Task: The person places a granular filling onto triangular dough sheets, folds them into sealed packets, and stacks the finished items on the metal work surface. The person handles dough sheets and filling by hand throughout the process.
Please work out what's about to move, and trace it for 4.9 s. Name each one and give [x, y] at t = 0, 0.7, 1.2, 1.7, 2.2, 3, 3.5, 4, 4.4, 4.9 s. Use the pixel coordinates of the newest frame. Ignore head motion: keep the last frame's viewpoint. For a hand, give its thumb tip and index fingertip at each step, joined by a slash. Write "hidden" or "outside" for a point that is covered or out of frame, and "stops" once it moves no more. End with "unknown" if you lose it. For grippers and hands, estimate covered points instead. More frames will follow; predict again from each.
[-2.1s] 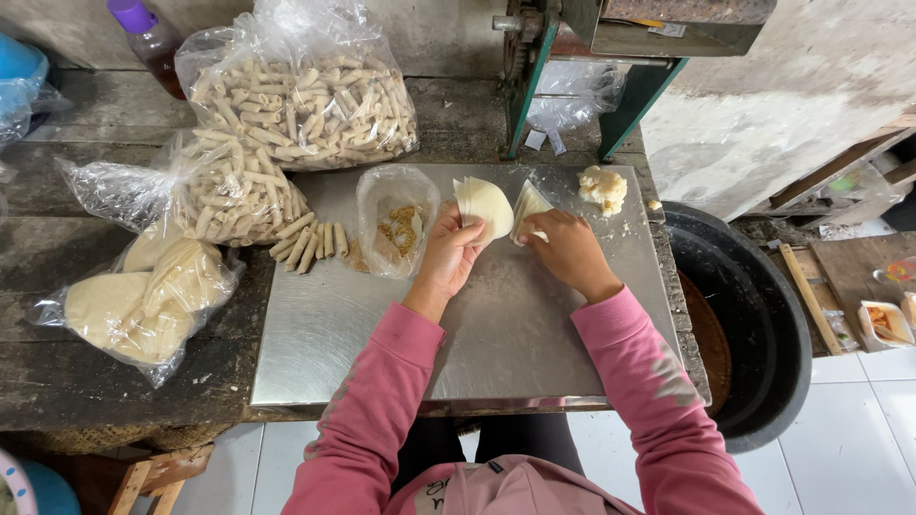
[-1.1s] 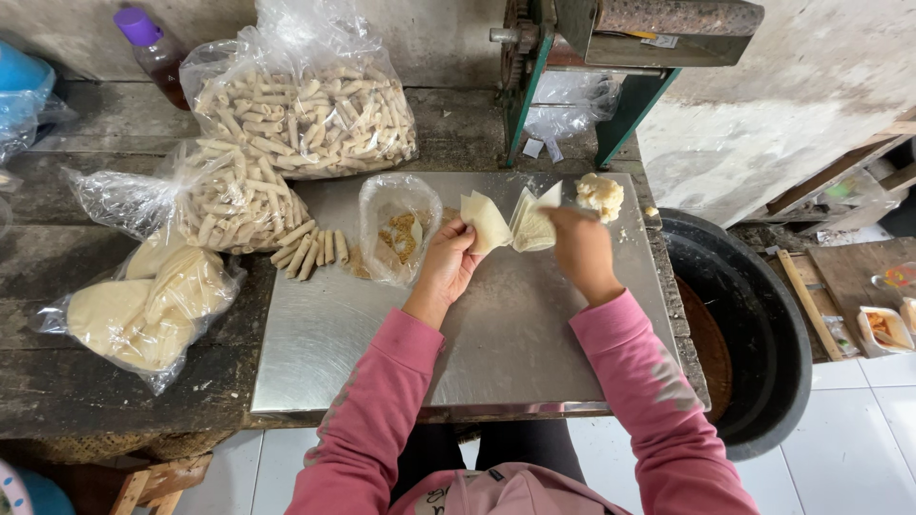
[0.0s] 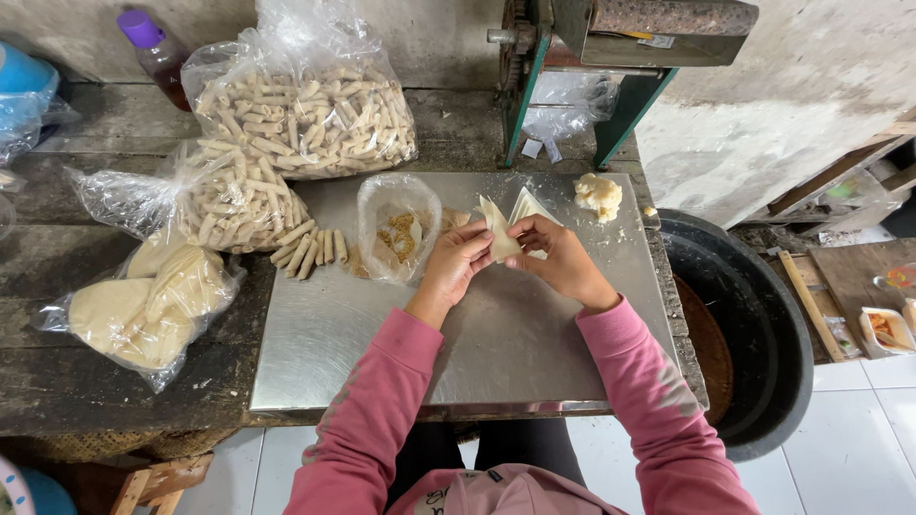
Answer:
right hand: [506, 264]/[507, 234] [523, 233]/[520, 225] [546, 244]/[543, 239] [547, 252]/[542, 251] [521, 256]/[533, 235] [559, 210]/[557, 206] [553, 254]/[544, 249] [601, 204]/[596, 194] [552, 253]/[542, 248] [542, 277]/[535, 262]

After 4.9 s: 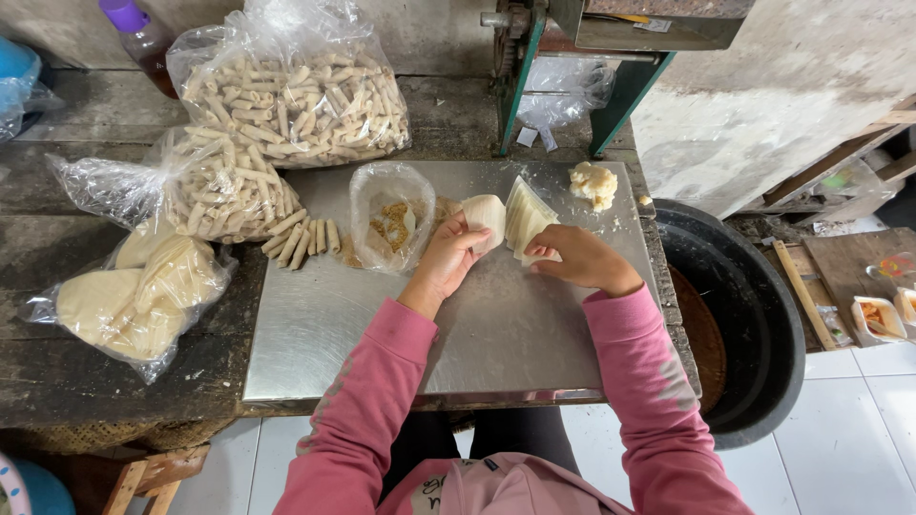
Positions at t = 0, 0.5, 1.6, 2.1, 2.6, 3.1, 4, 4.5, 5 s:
stack of triangular dough sheets: [485, 220] [540, 219] stops
left hand: [486, 230]/[490, 210] [552, 243]/[548, 222] [556, 246]/[517, 207] [551, 245]/[513, 209] stops
right hand: [536, 266]/[528, 251] [556, 215]/[555, 207] [579, 199]/[568, 172] [583, 202]/[583, 192] [573, 241]/[544, 221] [587, 220]/[546, 207] [553, 184]/[510, 182] [572, 240]/[530, 216] [578, 226]/[533, 222]

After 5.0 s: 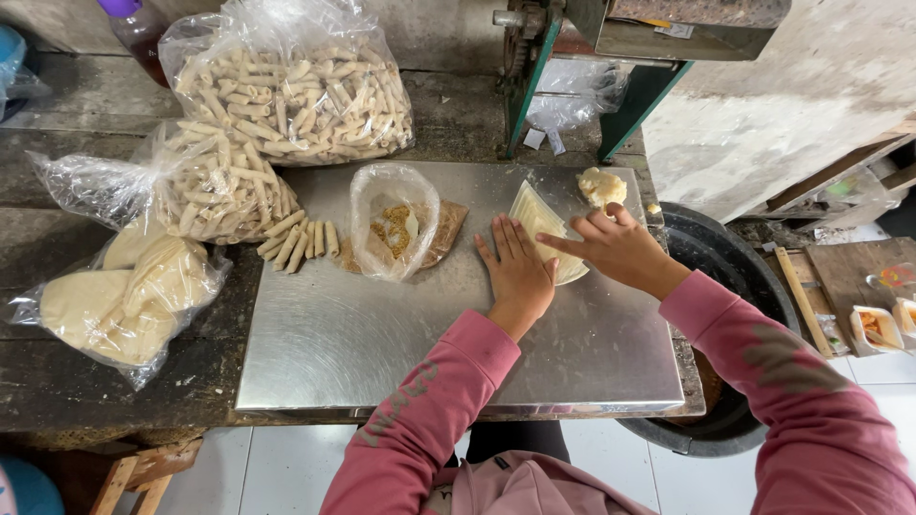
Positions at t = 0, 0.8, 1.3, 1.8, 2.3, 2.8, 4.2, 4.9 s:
right hand: [586, 237]/[539, 232] [573, 203]/[530, 176] [572, 224]/[541, 193] [563, 204]/[523, 197] [557, 209]/[517, 188] [561, 215]/[525, 194] [570, 251]/[542, 227] [662, 251]/[639, 208]

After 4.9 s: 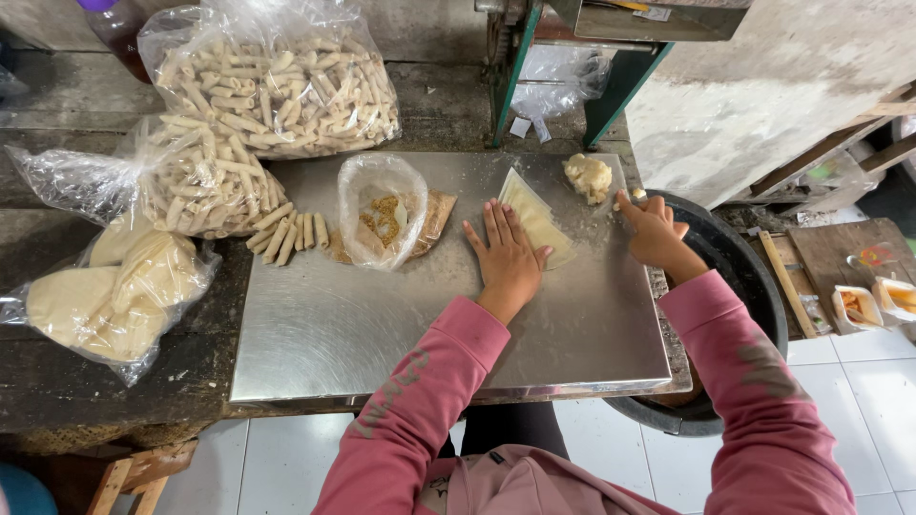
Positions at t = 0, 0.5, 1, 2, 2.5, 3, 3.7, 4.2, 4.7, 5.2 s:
triangular dough sheet: hidden [545, 246] [547, 230] [436, 320] [436, 320] [436, 320] [436, 320] [436, 320] [451, 318] [440, 321]
small flat plastic scoop: [401, 215] [401, 215] [401, 215] [389, 211] [383, 209] [386, 213] [390, 212] [448, 248] [453, 294] [437, 305]
left hand: [548, 245]/[507, 207] [517, 260]/[510, 249] [525, 254]/[518, 233] [352, 247]/[328, 234] [381, 277]/[349, 251] [382, 276]/[347, 251] [378, 275]/[342, 249] [426, 317]/[415, 314] stops
right hand: [644, 237]/[621, 196] [551, 274]/[557, 238] [554, 220]/[556, 191] [390, 217]/[390, 186] [385, 193]/[377, 195] [382, 197]/[373, 197] [384, 198]/[380, 191] [445, 236]/[444, 230] [452, 277]/[453, 272] [445, 298]/[436, 294]

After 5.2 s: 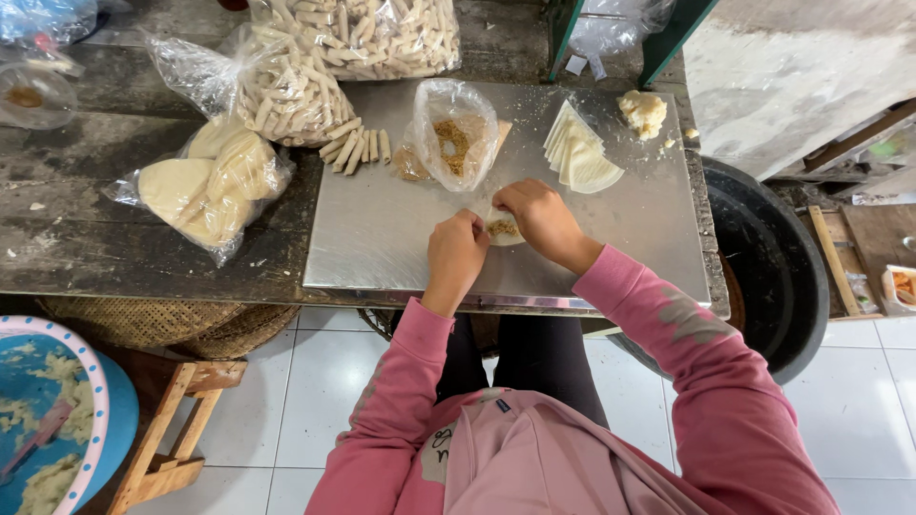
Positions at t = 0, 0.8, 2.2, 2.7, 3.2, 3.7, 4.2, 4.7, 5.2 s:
small flat plastic scoop: [499, 216] [505, 155] [455, 143] stops
left hand: [485, 233]/[480, 227] [489, 228]/[486, 227] [505, 230]/[501, 228] [505, 244]/[504, 235] [496, 221]/[496, 221] [503, 230]/[496, 226] [508, 236]/[501, 227] [500, 220]/[499, 219] [502, 231]/[495, 230]
right hand: [509, 208]/[501, 203] [517, 140]/[523, 135] [533, 233]/[540, 230] [518, 240]/[514, 229] [512, 229]/[515, 225] [513, 239]/[517, 228] [518, 232]/[517, 226] [514, 223]/[522, 217] [520, 231]/[528, 223]

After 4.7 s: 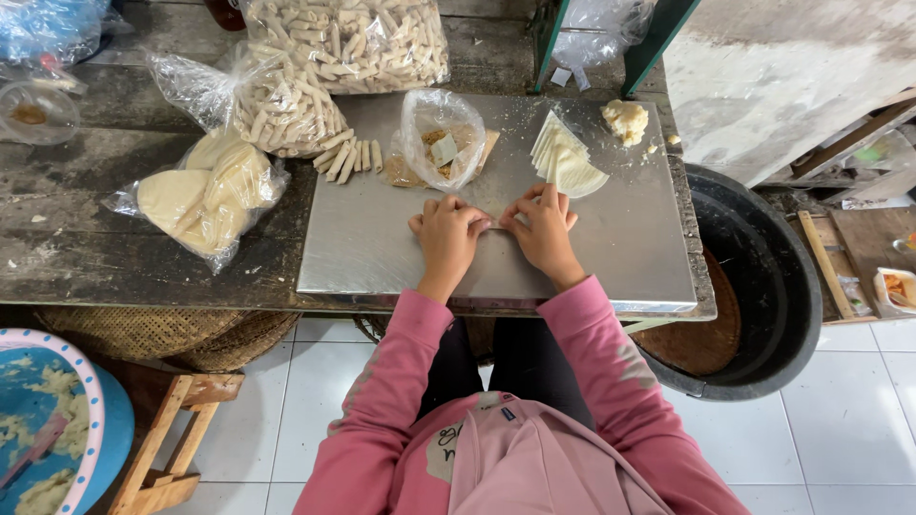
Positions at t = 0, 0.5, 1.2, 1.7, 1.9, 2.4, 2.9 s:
triangular dough sheet: [495, 223] [498, 235] [493, 213] [355, 154] [367, 161] stops
triangular dough sheet: hidden hidden [569, 163] [564, 168] [565, 161] [494, 197] [490, 223]
left hand: [487, 222]/[485, 222] [488, 233]/[482, 232] [492, 218]/[485, 210] [366, 146]/[338, 134] [463, 181]/[462, 159] [474, 189]/[477, 197] [464, 221]/[461, 219]
right hand: [500, 226]/[508, 219] [507, 233]/[514, 225] [556, 188]/[566, 170] [578, 168]/[576, 165] [589, 148]/[587, 143] [497, 179]/[494, 173] [433, 145]/[431, 134]

